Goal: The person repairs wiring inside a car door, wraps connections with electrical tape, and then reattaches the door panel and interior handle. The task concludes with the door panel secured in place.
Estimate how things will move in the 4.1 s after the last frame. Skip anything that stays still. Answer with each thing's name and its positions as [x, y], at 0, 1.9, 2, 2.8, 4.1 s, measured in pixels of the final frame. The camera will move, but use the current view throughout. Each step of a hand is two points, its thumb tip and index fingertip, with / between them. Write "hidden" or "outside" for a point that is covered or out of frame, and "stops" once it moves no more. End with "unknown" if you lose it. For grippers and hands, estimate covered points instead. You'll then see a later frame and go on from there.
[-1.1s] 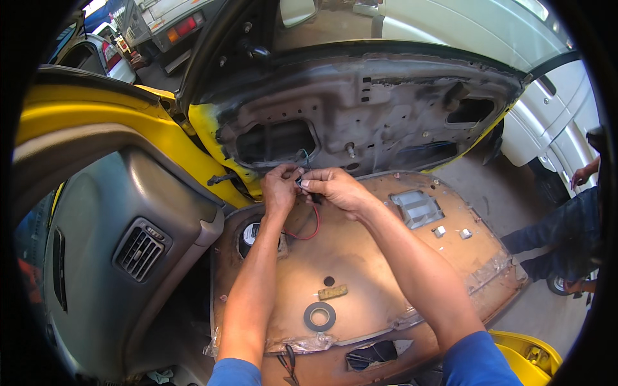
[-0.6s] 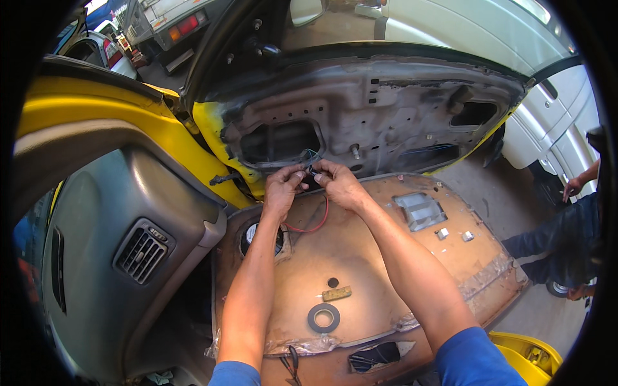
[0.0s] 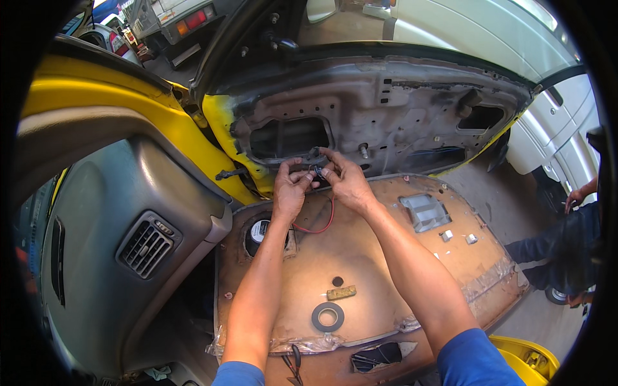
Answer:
left hand: [311, 173]/[307, 164] [310, 177]/[312, 178] [310, 177]/[312, 178] [310, 174]/[309, 167] [310, 171]/[311, 170]
right hand: [324, 173]/[323, 151] [318, 172]/[325, 168] [317, 171]/[325, 168] [318, 159]/[322, 163] [317, 171]/[316, 171]

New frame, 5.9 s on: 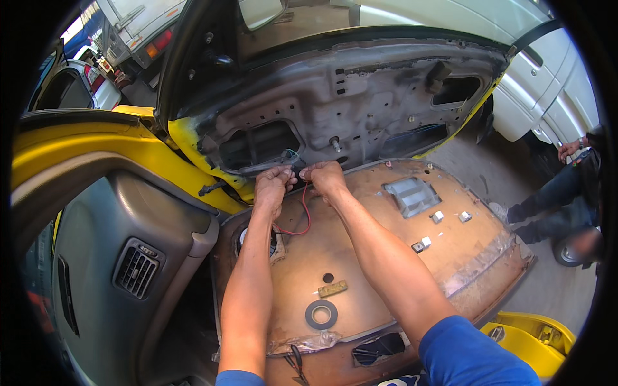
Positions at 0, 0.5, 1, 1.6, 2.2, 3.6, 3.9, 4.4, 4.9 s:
right hand: [301, 174]/[301, 175] [297, 168]/[302, 172] [294, 162]/[299, 173] [298, 164]/[300, 172] [304, 170]/[307, 175] [314, 177]/[309, 175] [304, 166]/[301, 170] [295, 164]/[296, 170] [292, 165]/[292, 170]

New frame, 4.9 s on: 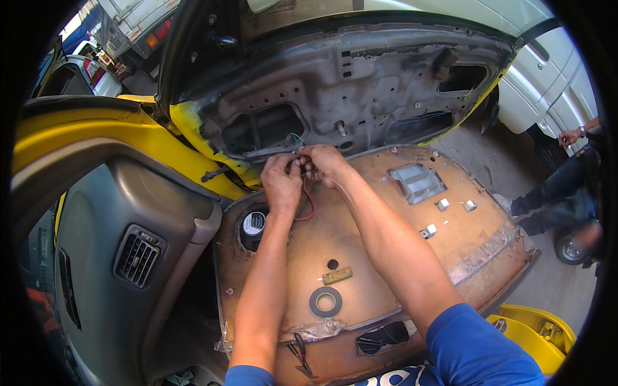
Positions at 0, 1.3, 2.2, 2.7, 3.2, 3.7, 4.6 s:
grey door trim panel with brown backing: [367, 251] [367, 251] [367, 251] [362, 254] [359, 252] [354, 257] [369, 224]
roll of black electrical tape: [325, 302] [324, 298] [296, 357] [204, 371] hidden hidden hidden
small black cutting pliers: [299, 354] [299, 354] [262, 356] hidden hidden hidden hidden
wiring connector with green wires: [297, 152] [292, 143] stops
left hand: [294, 162]/[294, 156] [289, 165]/[274, 162] [274, 361]/[270, 333] [212, 370]/[202, 364] [255, 356]/[243, 354] [245, 337]/[232, 335] [224, 281]/[203, 268]
right hand: [297, 149]/[296, 154] [342, 310]/[316, 282] [323, 377]/[297, 353] outside/[327, 363] [412, 373]/[387, 357] [453, 354]/[436, 337] [505, 221]/[530, 197]

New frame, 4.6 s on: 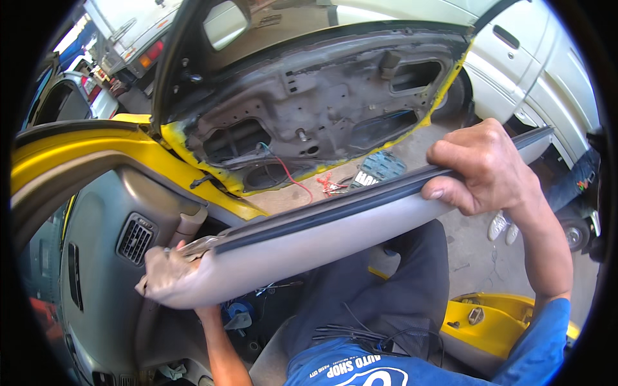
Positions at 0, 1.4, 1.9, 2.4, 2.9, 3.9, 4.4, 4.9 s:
grey door trim panel with brown backing: [343, 224] [333, 143] [389, 124] [400, 111] [397, 100] [371, 82] [370, 82] [357, 91]
left hand: [207, 270]/[191, 261] [224, 186]/[201, 175] [313, 162]/[295, 95] [331, 107]/[321, 67] [312, 92]/[303, 49] [296, 81]/[300, 33] [293, 89]/[298, 44] [301, 78]/[312, 40]
right hand: [420, 195]/[455, 172] [364, 78]/[389, 83] [341, 91]/[371, 91] [340, 66]/[362, 67] [455, 150]/[445, 156] [397, 116]/[433, 133] [394, 118]/[429, 134] [401, 121]/[421, 136]

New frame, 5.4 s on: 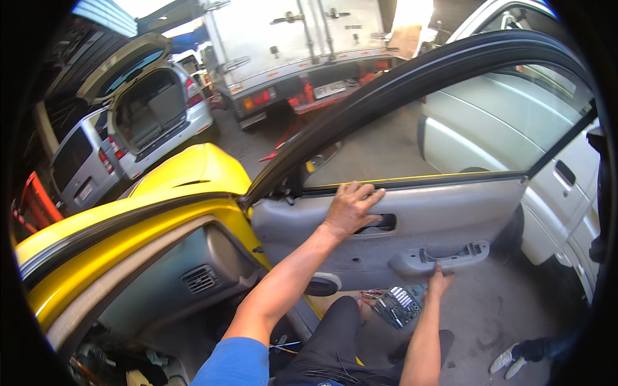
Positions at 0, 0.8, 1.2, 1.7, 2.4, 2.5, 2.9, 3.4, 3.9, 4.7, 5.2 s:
grey door trim panel with brown backing: [396, 234] [380, 239] [381, 236] [393, 233] [392, 232] [391, 232] [388, 232] [375, 232] [389, 233] [395, 228] [405, 232]
left hand: [376, 220]/[383, 191] [288, 286]/[283, 276] [317, 292]/[313, 284] [338, 258]/[338, 241] [328, 241]/[352, 199] [330, 243]/[353, 200] [336, 247]/[353, 207] [396, 244]/[387, 236] [398, 241]/[386, 232] [403, 213]/[382, 236] [400, 216]/[380, 239]
right hand: [438, 264]/[451, 267] [440, 261]/[453, 267] [441, 257]/[451, 264] [413, 278]/[395, 278] [382, 275]/[377, 273] [383, 275]/[378, 273] [390, 276]/[379, 275] [393, 280]/[383, 281] [387, 279]/[379, 281] [382, 279]/[378, 278] [384, 282]/[382, 281]

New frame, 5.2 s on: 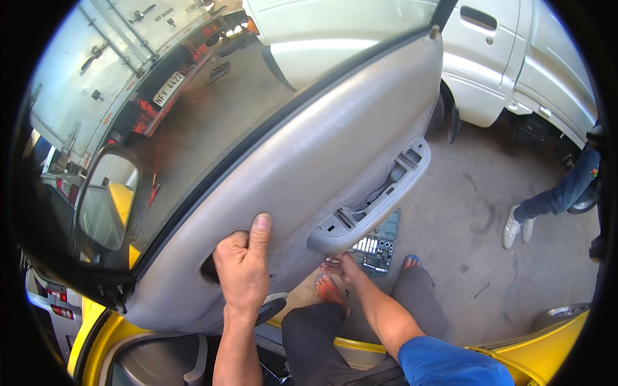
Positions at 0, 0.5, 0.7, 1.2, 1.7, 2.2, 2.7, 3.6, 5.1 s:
grey door trim panel with brown backing: [304, 203] [271, 236] [271, 236] [276, 236] [284, 214] [311, 195] [300, 202] [300, 199] [344, 330]
left hand: [264, 212]/[261, 260] [290, 323]/[273, 306] [287, 302]/[260, 275] [287, 268]/[265, 250] [278, 261]/[279, 238] [269, 260]/[261, 236] [304, 266]/[270, 217] [266, 226]/[254, 243] [361, 369]/[367, 352]
right hand: [332, 249]/[330, 248] [406, 238]/[404, 221] [339, 295]/[305, 269] [317, 272]/[271, 246] [297, 272]/[278, 259] [285, 279]/[280, 266] [411, 204]/[399, 191] [403, 206]/[403, 203] [575, 119]/[568, 74]

